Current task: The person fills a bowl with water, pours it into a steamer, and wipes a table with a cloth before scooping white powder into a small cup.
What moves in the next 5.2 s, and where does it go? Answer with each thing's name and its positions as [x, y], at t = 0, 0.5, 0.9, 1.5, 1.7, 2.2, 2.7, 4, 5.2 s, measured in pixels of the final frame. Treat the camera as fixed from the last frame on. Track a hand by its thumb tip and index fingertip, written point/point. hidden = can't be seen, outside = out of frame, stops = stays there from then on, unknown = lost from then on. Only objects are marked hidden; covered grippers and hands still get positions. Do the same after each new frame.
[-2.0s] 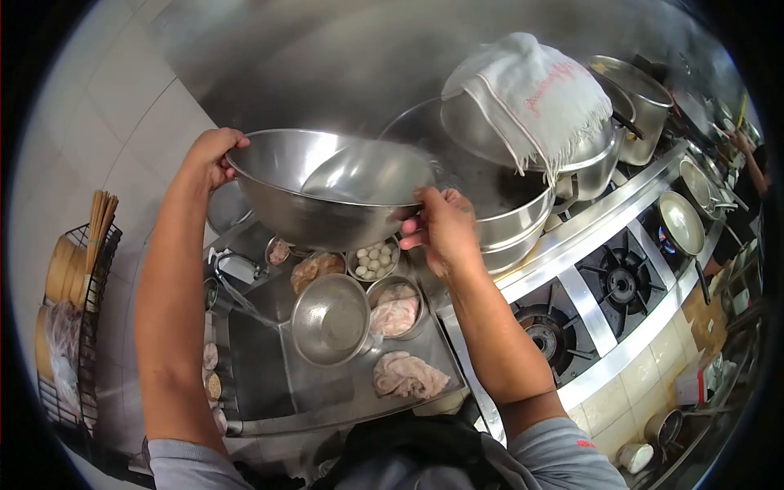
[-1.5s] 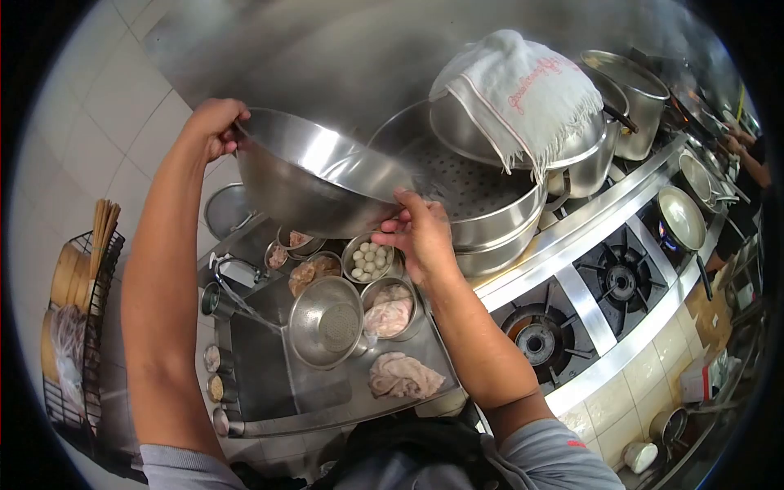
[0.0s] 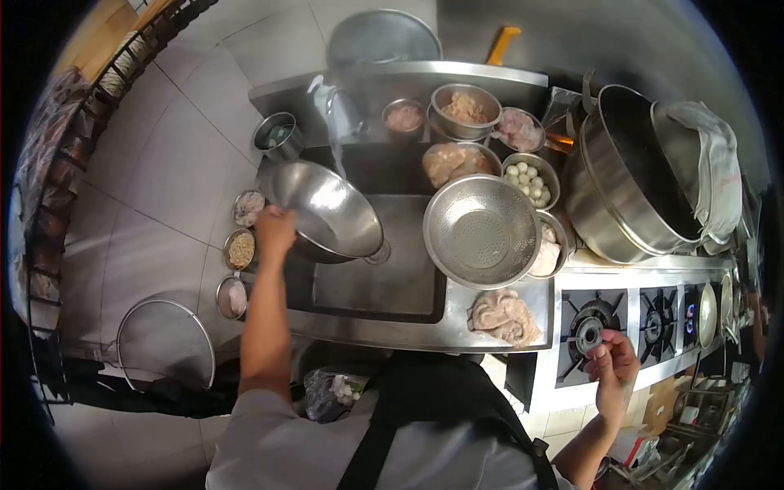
large steel mixing bowl: [323, 211] [356, 238] [351, 249] stops
domed steel steamer lid: [688, 171] [688, 171] [688, 171] [697, 177] [688, 170] [705, 131] [684, 104] [694, 187] [697, 168]
white fringed towel with red print: [714, 171] [714, 171] [714, 171] [717, 178] [708, 172] [724, 123] [709, 88] [711, 181] [717, 167]
left hand: [289, 209]/[284, 219] [352, 261]/[351, 261] [301, 207]/[288, 208] [748, 165]/[733, 139] [740, 158]/[728, 130] unknown
right hand: [600, 344]/[602, 333] [567, 407]/[576, 402] [581, 432]/[589, 430] [644, 396]/[648, 391] [644, 399]/[646, 395] [732, 253]/[724, 249] [741, 217]/[736, 219] [666, 385]/[660, 382] [636, 356]/[634, 348]

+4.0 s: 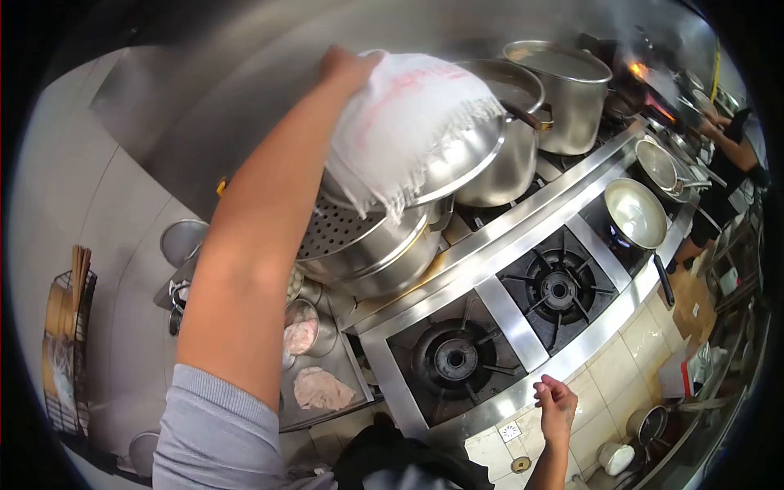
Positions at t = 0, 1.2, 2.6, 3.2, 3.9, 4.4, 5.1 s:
domed steel steamer lid: [416, 145] [375, 133] stops
white fringed towel with red print: [404, 122] [379, 108] stops
left hand: [378, 52]/[340, 49] [149, 355]/[148, 354] [221, 341]/[230, 338] [233, 403]/[237, 400] [211, 457]/[213, 456] [258, 473]/[262, 472] [231, 413]/[232, 411]
right hand: [540, 381]/[543, 376] [412, 384]/[424, 373] [264, 427]/[275, 418] [259, 412]/[260, 404] [267, 420]/[268, 411] [253, 417]/[252, 407] [265, 413]/[270, 403]

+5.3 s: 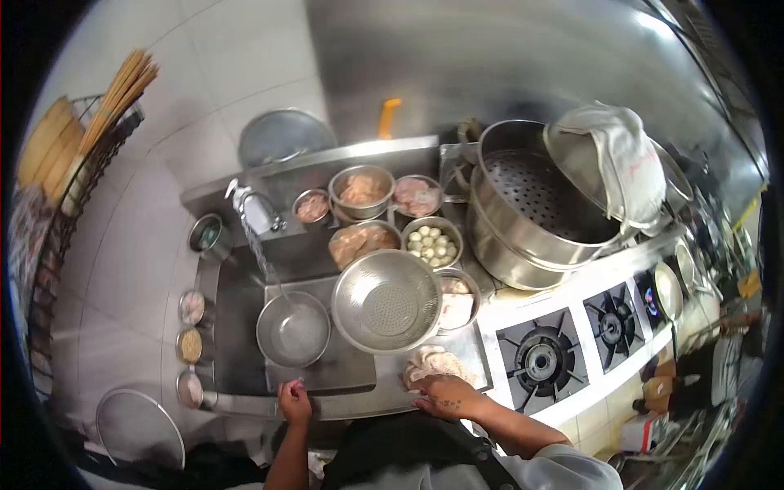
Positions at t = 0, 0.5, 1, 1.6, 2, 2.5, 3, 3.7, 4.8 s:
right hand: [418, 401]/[414, 385] [418, 408]/[415, 392] [419, 408]/[415, 391] [411, 406]/[409, 388] stops

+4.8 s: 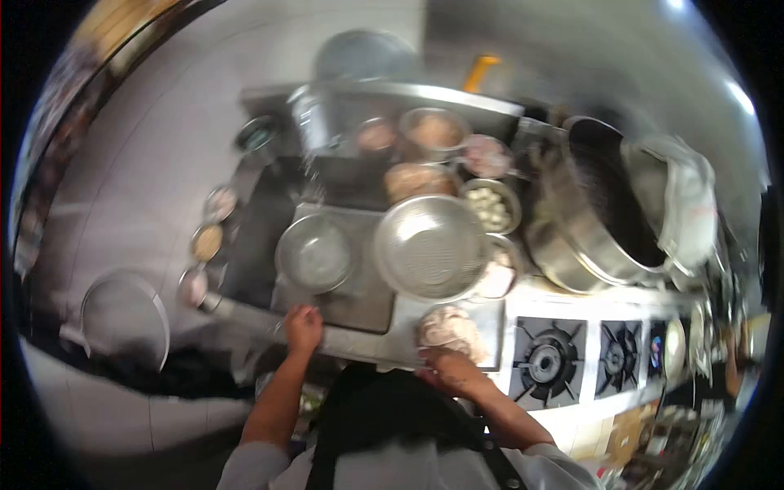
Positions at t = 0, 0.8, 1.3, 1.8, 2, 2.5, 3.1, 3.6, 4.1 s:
left hand: [315, 309]/[313, 311] [315, 310]/[312, 312] [317, 310]/[314, 311] [315, 308]/[311, 310] [313, 307]/[309, 310] [315, 307]/[312, 307] [285, 264]/[282, 269] [294, 275]/[289, 279] [296, 282]/[292, 282]
right hand: [421, 369]/[423, 349] [426, 370]/[429, 353] [430, 369]/[431, 350] [422, 370]/[424, 351] [419, 368]/[422, 350] [398, 365]/[398, 348] [335, 268]/[356, 263] [339, 274]/[345, 277] [346, 268]/[350, 267]

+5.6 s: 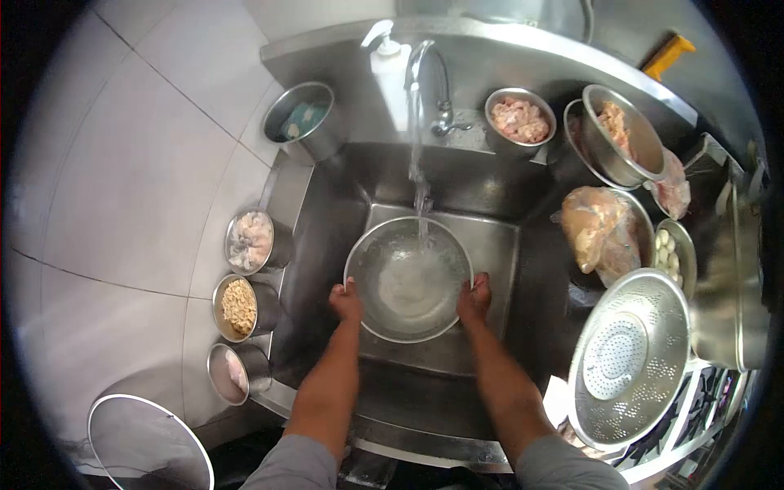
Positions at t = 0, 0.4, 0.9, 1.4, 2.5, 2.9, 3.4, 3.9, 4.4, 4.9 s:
large steel mixing bowl: [409, 279] [405, 259] [406, 241] [486, 333] hidden hidden hidden hidden hidden hidden
left hand: [352, 272]/[346, 289] [316, 243]/[307, 265] [280, 208]/[267, 237] [271, 257]/[254, 294] unknown
right hand: [466, 278]/[473, 277] [496, 269]/[509, 271] [552, 272]/[560, 275] [651, 372]/[658, 379] unknown

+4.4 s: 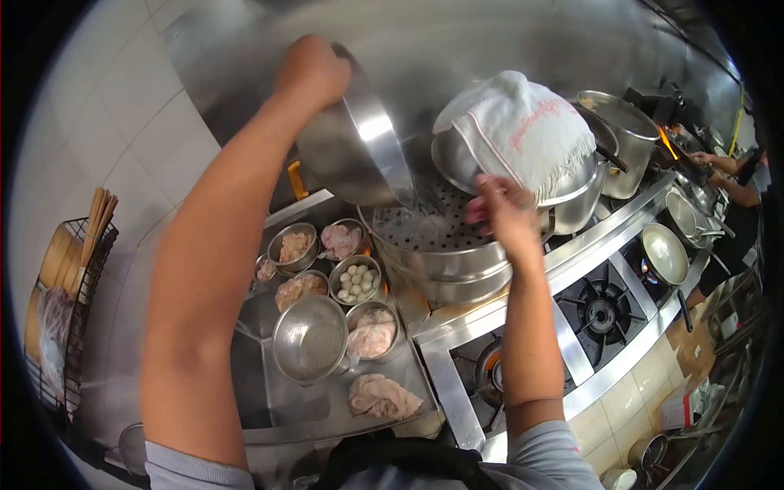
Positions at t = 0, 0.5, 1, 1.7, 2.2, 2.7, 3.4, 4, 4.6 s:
large steel mixing bowl: [355, 132] [374, 95] [231, 266] [191, 315] [187, 329] [193, 329] [184, 320] [185, 325] [206, 319]
domed steel steamer lid: [512, 145] [508, 149] [506, 146] [435, 178] [442, 186] [439, 189] [444, 186] stops
white fringed towel with red print: [523, 130] [512, 135] [513, 136] [433, 157] [444, 165] [440, 167] [447, 159] stops
left hand: [338, 56]/[321, 65] [332, 91]/[325, 94] [170, 317]/[170, 312] [157, 366]/[155, 363] [158, 379]/[157, 379] [164, 379]/[164, 379] [152, 367]/[155, 365] [154, 378]/[155, 373] [172, 373]/[169, 371]
right hand: [480, 175]/[480, 184] [500, 63]/[529, 57] [492, 79]/[509, 74] [396, 103]/[420, 93] [410, 104]/[431, 91] [412, 110]/[438, 89] [560, 177]/[565, 195] [554, 160]/[567, 171] [338, 295]/[368, 257]

